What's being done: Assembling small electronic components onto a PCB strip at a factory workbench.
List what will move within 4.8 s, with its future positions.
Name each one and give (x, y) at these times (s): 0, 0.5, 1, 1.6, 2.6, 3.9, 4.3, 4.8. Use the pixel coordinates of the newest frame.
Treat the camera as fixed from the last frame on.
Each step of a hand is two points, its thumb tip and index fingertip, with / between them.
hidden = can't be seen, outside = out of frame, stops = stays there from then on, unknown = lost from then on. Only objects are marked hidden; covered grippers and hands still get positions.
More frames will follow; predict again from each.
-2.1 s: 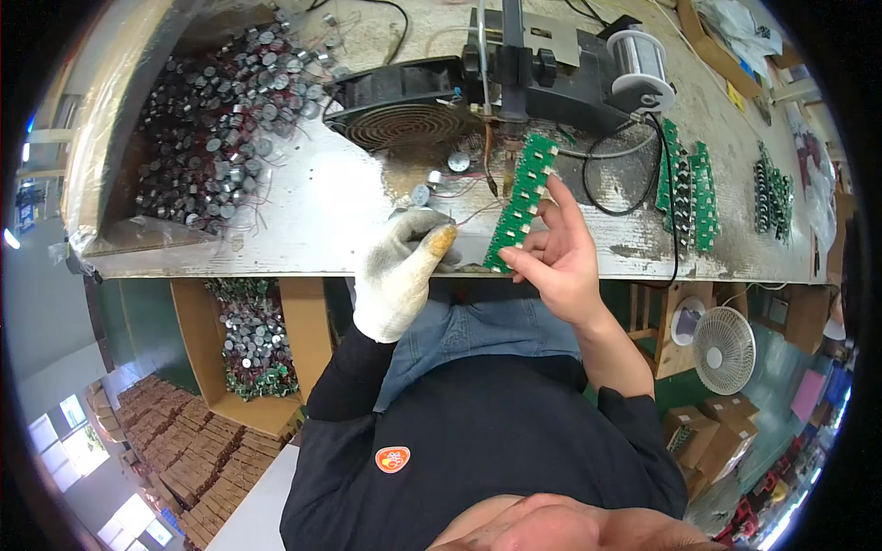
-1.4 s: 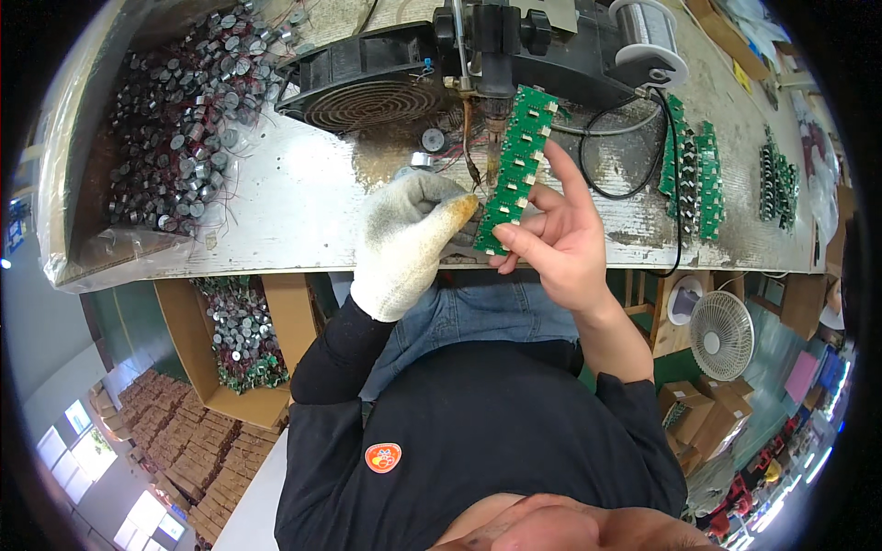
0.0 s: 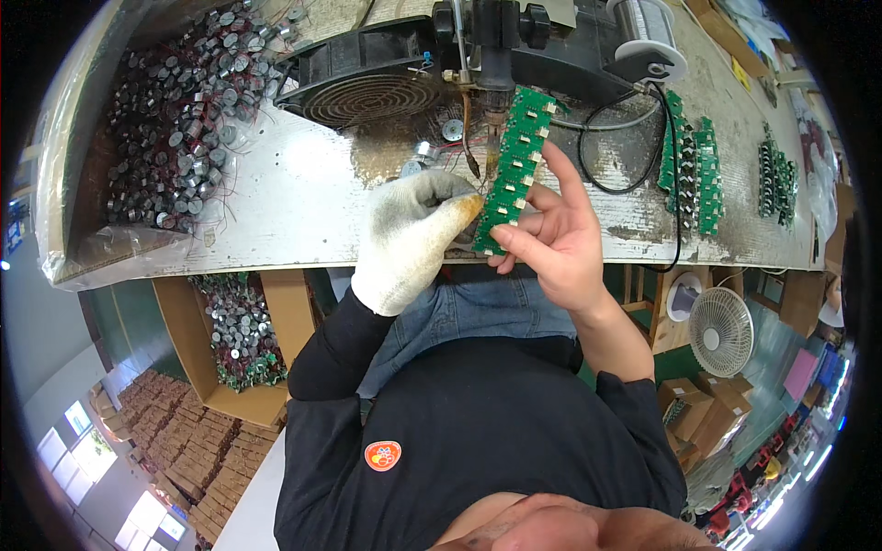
green PCB strip: (515, 171) (513, 174) (513, 168) (515, 158) (514, 160) (519, 156) (526, 149) (525, 144)
small silver motor with wires: (411, 169) (411, 172) (423, 176) (436, 182) (436, 182) hidden hidden hidden
small silver motor with wires: hidden hidden hidden hidden (275, 168) (433, 181) (432, 176) (435, 174)
left hand: (469, 201)/(473, 200) (468, 203)/(475, 200) (428, 220)/(417, 185) (248, 126)/(243, 105) (298, 152)/(289, 150) (459, 210)/(462, 209) (458, 204)/(461, 207) (455, 200)/(456, 204)
right hand: (505, 233)/(538, 142) (503, 236)/(536, 146) (502, 230)/(537, 145) (505, 211)/(538, 138) (504, 212)/(536, 139) (508, 219)/(535, 139) (513, 211)/(541, 130) (512, 207)/(543, 127)

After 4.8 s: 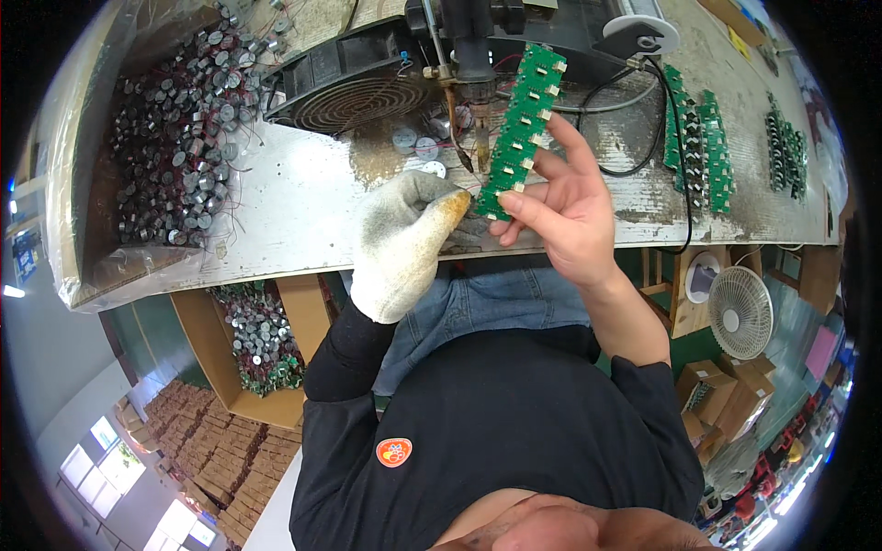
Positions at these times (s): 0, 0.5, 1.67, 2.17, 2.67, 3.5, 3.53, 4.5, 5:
left hand: (454, 195)/(457, 199) (455, 194)/(458, 198) (451, 200)/(455, 197) (455, 195)/(459, 201) (459, 194)/(463, 200) (468, 190)/(474, 194) (469, 191)/(475, 195) (467, 186)/(471, 189) (469, 188)/(469, 190)

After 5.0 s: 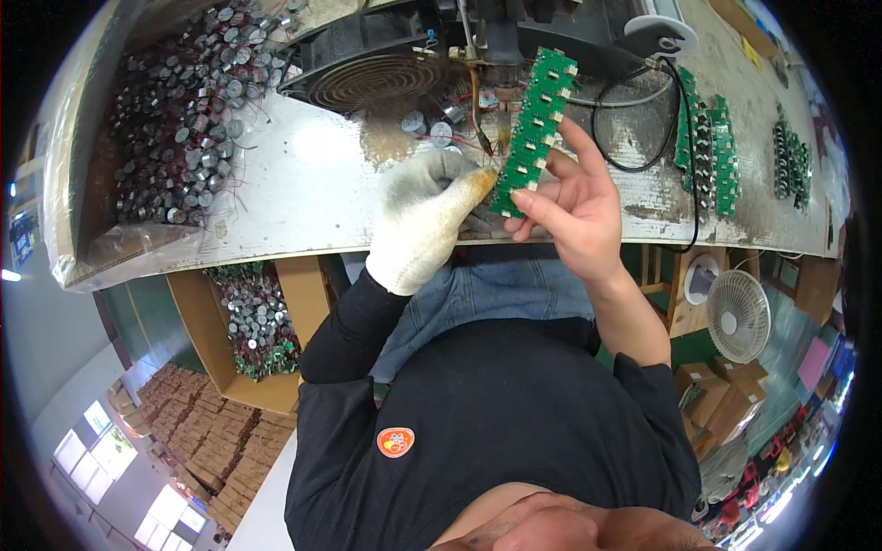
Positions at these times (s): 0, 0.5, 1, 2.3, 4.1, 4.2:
green PCB strip: (535, 134) (555, 124) (550, 105) (554, 123) (542, 113) (542, 113)
left hand: (478, 176)/(477, 179) (364, 175)/(338, 152) (255, 113)/(260, 99) (324, 148)/(333, 126) (468, 174)/(479, 178) (467, 173)/(479, 177)
right hand: (524, 198)/(547, 117) (542, 176)/(568, 112) (542, 158)/(569, 95) (548, 172)/(569, 107) (528, 181)/(559, 94) (528, 181)/(559, 93)

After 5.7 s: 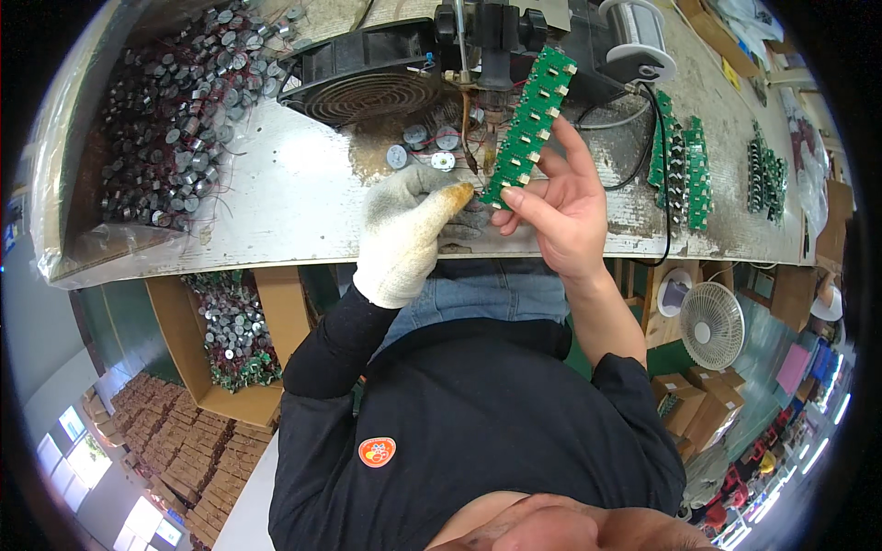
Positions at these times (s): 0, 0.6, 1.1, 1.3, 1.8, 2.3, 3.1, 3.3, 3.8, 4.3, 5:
green PCB strip: (529, 129) (538, 151) (566, 298) (557, 279) (587, 153) (598, 130) (624, 157) (633, 152) (661, 141) (660, 141) (678, 177)
small silver motor with wires: (413, 171) (398, 194) hidden hidden hidden hidden hidden hidden hidden hidden hidden
left hand: (455, 188)/(459, 188) (469, 225)/(460, 208) (553, 284)/(563, 264) (575, 294)/(578, 272) (605, 165)/(619, 156) (602, 151)/(607, 126) (626, 182)/(621, 149) (646, 176)/(643, 154) (656, 172)/(649, 150) (661, 182)/(657, 163) (648, 208)/(643, 117)
right hand: (513, 193)/(548, 111) (523, 218)/(553, 139) (589, 328)/(614, 274) (645, 269)/(643, 257) (654, 156)/(645, 161) (650, 125)/(629, 120) (633, 149)/(626, 127) (658, 148)/(636, 121) (673, 152)/(648, 120) (672, 157)/(645, 126) (667, 222)/(702, 158)

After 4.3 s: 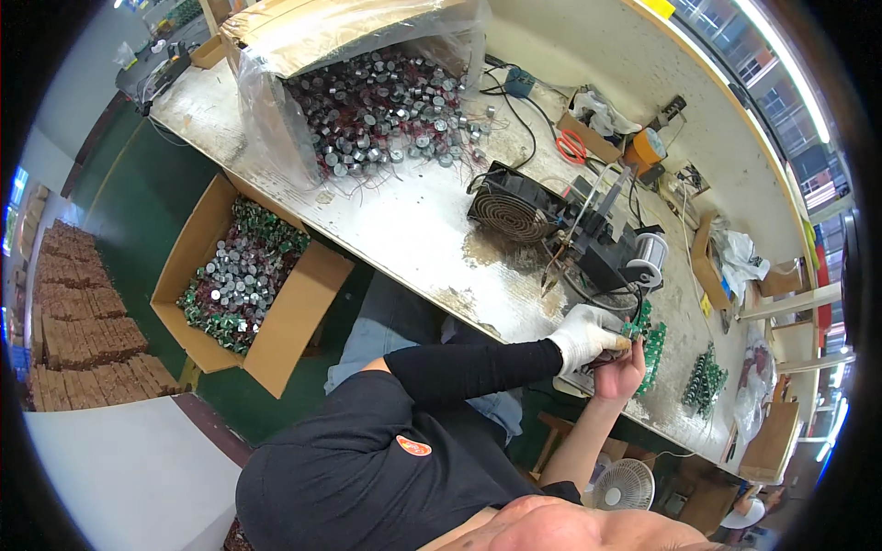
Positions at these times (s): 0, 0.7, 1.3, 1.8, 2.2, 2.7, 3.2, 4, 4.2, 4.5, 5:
green PCB strip: (635, 325) (639, 342) (432, 301) (240, 338) hidden hidden hidden hidden hidden hidden hidden
handful of silver wired motors: hidden hidden hidden hidden hidden (370, 128) (402, 176) (419, 209) stops
left hand: (628, 343)/(629, 335) (613, 361)/(632, 304) (442, 315)/(443, 308) (250, 337)/(249, 340) (336, 257)/(326, 244) (406, 142)/(373, 120) (432, 190)/(412, 173) (388, 119)/(380, 113) (381, 118)/(379, 114) (383, 137)/(376, 126) (361, 173)/(369, 151)
right hand: (638, 341)/(629, 317) (626, 357)/(658, 336) (636, 333)/(639, 322) (614, 316)/(621, 309) (597, 334)/(608, 330) (597, 339)/(601, 336) (597, 339)/(599, 338) (594, 340)/(598, 337) (593, 336)/(595, 336) stops

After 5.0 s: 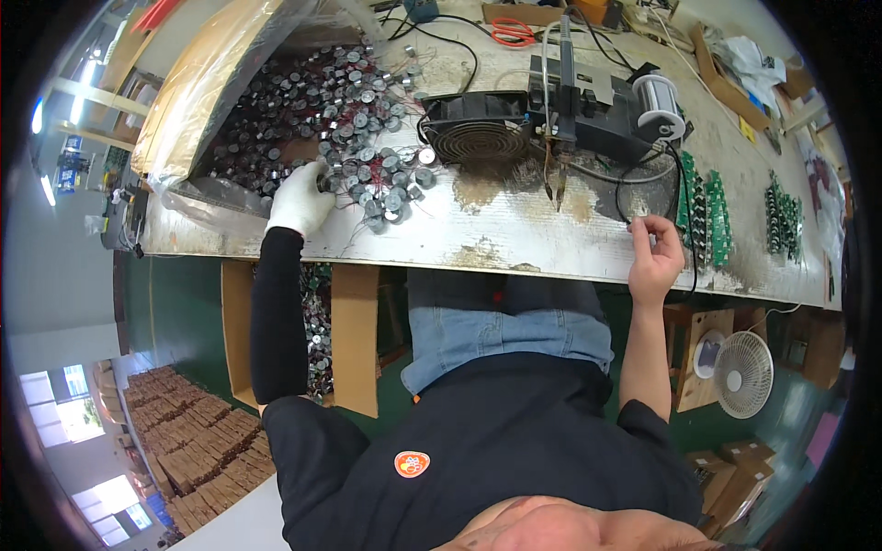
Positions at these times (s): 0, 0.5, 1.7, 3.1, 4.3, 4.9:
green PCB strip: (700, 220) (700, 220) (700, 220) (700, 220) (682, 253) (612, 243)
small silver motor with wires: hidden hidden (414, 224) (404, 237) (421, 218) (470, 248)
left hand: (328, 189)/(325, 164) (328, 183)/(312, 170) (436, 223)/(410, 207) (427, 225)/(413, 212) (441, 215)/(436, 214) (494, 240)/(490, 232)
right hand: (637, 223)/(640, 223) (693, 437)/(733, 355) (773, 485)/(793, 474) (773, 428)/(781, 354) (693, 239)/(693, 234) (621, 242)/(628, 225)

